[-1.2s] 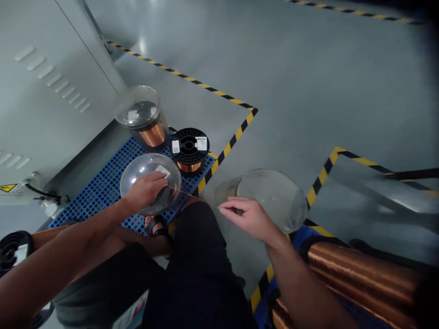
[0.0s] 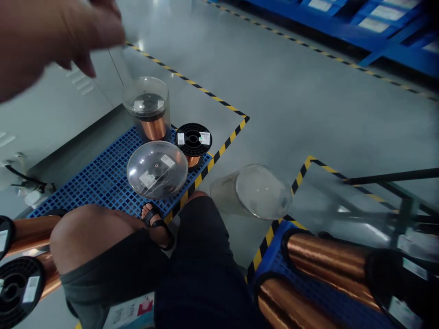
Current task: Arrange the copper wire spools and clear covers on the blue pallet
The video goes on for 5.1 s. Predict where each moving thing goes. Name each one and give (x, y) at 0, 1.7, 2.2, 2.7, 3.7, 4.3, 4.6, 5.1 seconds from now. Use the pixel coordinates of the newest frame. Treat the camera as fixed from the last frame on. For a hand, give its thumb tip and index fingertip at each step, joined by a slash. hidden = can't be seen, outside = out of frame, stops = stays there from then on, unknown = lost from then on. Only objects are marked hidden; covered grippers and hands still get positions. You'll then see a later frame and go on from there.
copper wire spool with clear cover: (157, 170) (157, 170) (153, 171) (130, 154) (99, 133) (108, 132) stops

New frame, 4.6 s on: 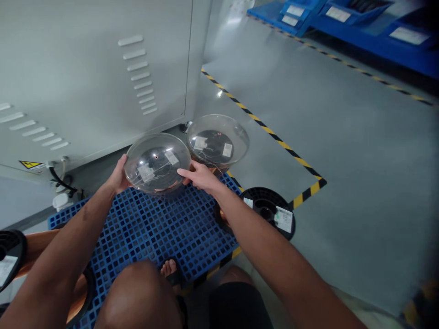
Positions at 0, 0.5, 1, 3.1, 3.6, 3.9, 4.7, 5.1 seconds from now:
copper wire spool with clear cover: (158, 164) (157, 164) (120, 150) stops
left hand: (127, 153)/(144, 160) (126, 154)/(144, 161) (185, 249)/(207, 230) unknown
right hand: (178, 170)/(179, 168) (177, 169)/(180, 168) (206, 305)/(167, 309) unknown

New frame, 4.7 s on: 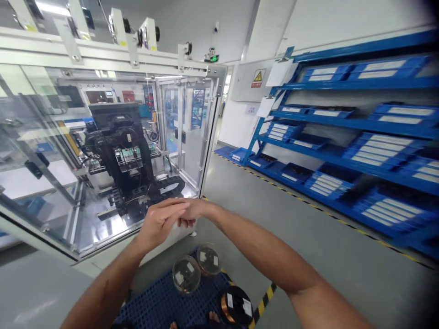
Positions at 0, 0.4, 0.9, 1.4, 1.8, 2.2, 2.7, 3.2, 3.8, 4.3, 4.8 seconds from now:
thin copper wire strand: hidden hidden hidden hidden (193, 184) (232, 193) (232, 189) (228, 193) (213, 194) (212, 201) (218, 202)
left hand: (182, 209)/(191, 205) (156, 199)/(153, 189) (175, 191)/(173, 187) (178, 177)/(171, 175) (196, 184)/(196, 185) (224, 191)/(229, 192) (223, 190)/(224, 192) (224, 195)/(225, 196) (219, 195)/(213, 195) (220, 204)/(209, 203) (223, 206)/(215, 204)

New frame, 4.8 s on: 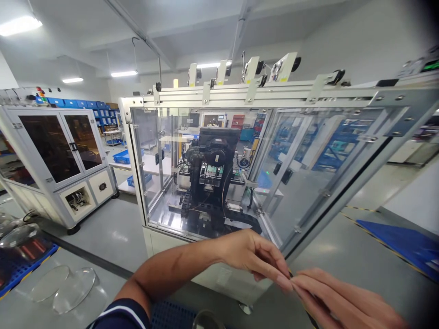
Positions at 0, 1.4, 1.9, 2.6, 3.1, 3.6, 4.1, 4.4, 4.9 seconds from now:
thin copper wire strand: (292, 280) (283, 235) (281, 244) (274, 240) (279, 242) (283, 248) (280, 241) (274, 236) (286, 240)
left hand: (296, 291)/(286, 280) (278, 239)/(281, 244) (287, 255)/(281, 252) (294, 253)/(271, 246) (273, 240)/(278, 244) (287, 253)/(275, 248) (286, 241)/(270, 241) (280, 239)/(267, 242) (281, 238)/(275, 242)
right hand: (304, 289)/(288, 284) (298, 237)/(288, 235) (290, 243)/(282, 242) (281, 245)/(275, 239) (286, 250)/(280, 245) (291, 248)/(285, 254) (286, 251)/(283, 245) (284, 239)/(278, 240) (286, 248)/(291, 239)

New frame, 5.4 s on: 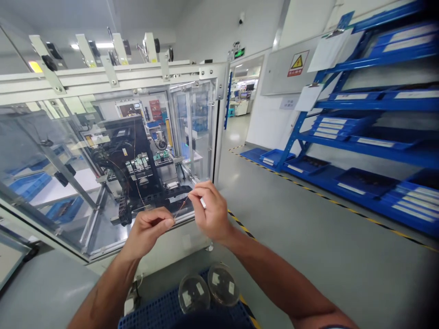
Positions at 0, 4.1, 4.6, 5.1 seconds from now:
left hand: (173, 221)/(174, 228) outside outside outside
right hand: (192, 196)/(188, 200) outside outside outside

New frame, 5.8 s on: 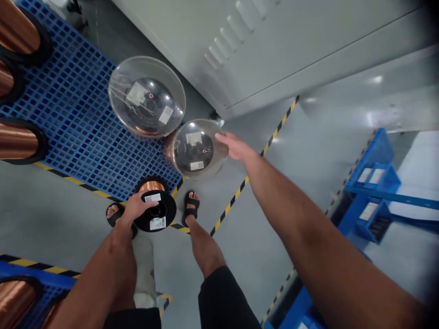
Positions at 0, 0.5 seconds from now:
left hand: (157, 202)/(150, 193) (175, 203)/(159, 186)
right hand: (214, 134)/(212, 134) (210, 144)/(209, 142)

